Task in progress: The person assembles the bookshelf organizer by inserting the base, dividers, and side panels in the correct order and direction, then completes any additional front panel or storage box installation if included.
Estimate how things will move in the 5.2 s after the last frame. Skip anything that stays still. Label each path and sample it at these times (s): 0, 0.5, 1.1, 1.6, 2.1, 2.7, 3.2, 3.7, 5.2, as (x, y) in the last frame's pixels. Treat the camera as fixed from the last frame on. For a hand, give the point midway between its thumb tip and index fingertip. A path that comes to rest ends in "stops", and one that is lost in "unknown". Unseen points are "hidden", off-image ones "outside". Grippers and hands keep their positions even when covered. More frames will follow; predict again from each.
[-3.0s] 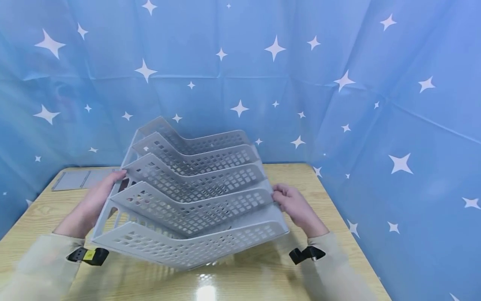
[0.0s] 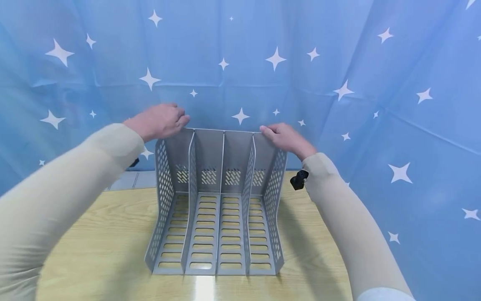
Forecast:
gray plastic file organizer: (220, 198) (220, 204) (219, 205) (218, 204) (218, 204) (219, 205) (218, 204) (218, 203) (218, 207)
left hand: (192, 119) (194, 131) (193, 128) (189, 129) (190, 129) (194, 130) (197, 128) (207, 128) (214, 148)
right hand: (268, 133) (263, 133) (259, 134) (256, 133) (257, 132) (260, 134) (262, 133) (254, 133) (245, 150)

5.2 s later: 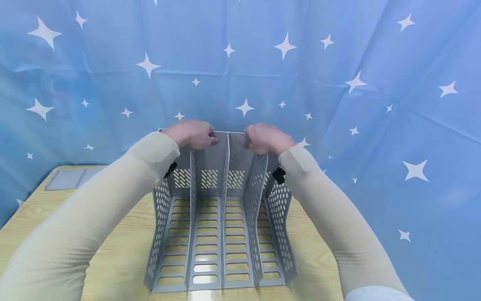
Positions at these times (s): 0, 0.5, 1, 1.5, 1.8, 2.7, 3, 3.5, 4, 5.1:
gray plastic file organizer: (223, 206) (224, 199) (233, 191) (236, 197) (241, 198) (259, 203) (260, 203) (262, 208) (262, 207) (256, 209)
long gray front panel: (77, 178) (77, 178) (77, 178) (77, 178) (92, 184) (129, 209) (148, 225) (160, 229) (178, 239) (195, 241)
left hand: (219, 143) (203, 121) (152, 151) (153, 184) (151, 189) (162, 232) (156, 263) (163, 224) (185, 225) (189, 205)
right hand: (251, 145) (255, 140) (298, 129) (316, 140) (325, 148) (353, 181) (354, 183) (337, 186) (314, 160) (309, 166)

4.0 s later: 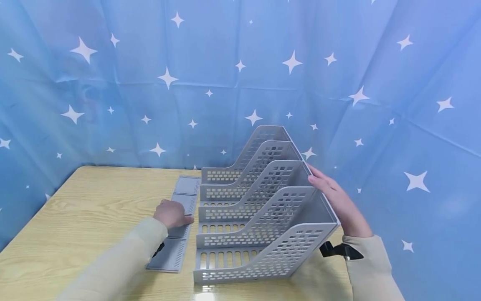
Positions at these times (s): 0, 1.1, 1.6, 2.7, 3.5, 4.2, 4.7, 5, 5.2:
long gray front panel: (177, 221) (191, 223) (199, 218) hidden hidden hidden hidden hidden (238, 208)
left hand: (190, 221) (195, 202) (194, 194) (192, 191) (185, 188) (181, 185) (185, 185) (191, 185) (196, 186)

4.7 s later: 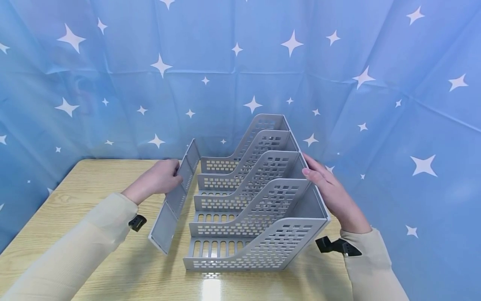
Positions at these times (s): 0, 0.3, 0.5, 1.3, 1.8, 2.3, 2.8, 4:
long gray front panel: (178, 192) (182, 192) (185, 193) (192, 198) (192, 199) (192, 200) (192, 202) (194, 208)
left hand: (183, 177) (189, 177) (194, 177) (201, 180) unknown

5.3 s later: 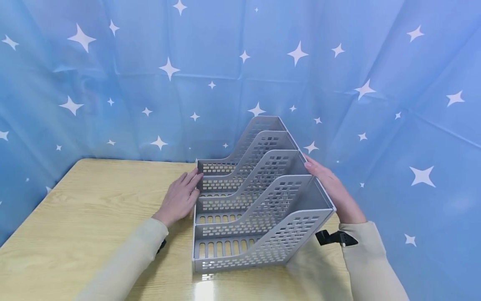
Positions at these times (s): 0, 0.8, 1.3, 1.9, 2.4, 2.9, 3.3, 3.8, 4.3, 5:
gray plastic file organizer: (258, 199) (224, 186) (226, 177) (221, 169) stops
long gray front panel: (196, 209) (195, 233) (217, 230) (219, 218) stops
left hand: (205, 181) (186, 207) (204, 201) (201, 193) (201, 191) (200, 190) (162, 175) (151, 183) (153, 187) (158, 189)
right hand: (310, 156) (300, 190) (276, 201) (275, 188) (275, 186) (277, 187) (303, 180) (308, 190) (308, 194) (298, 195)

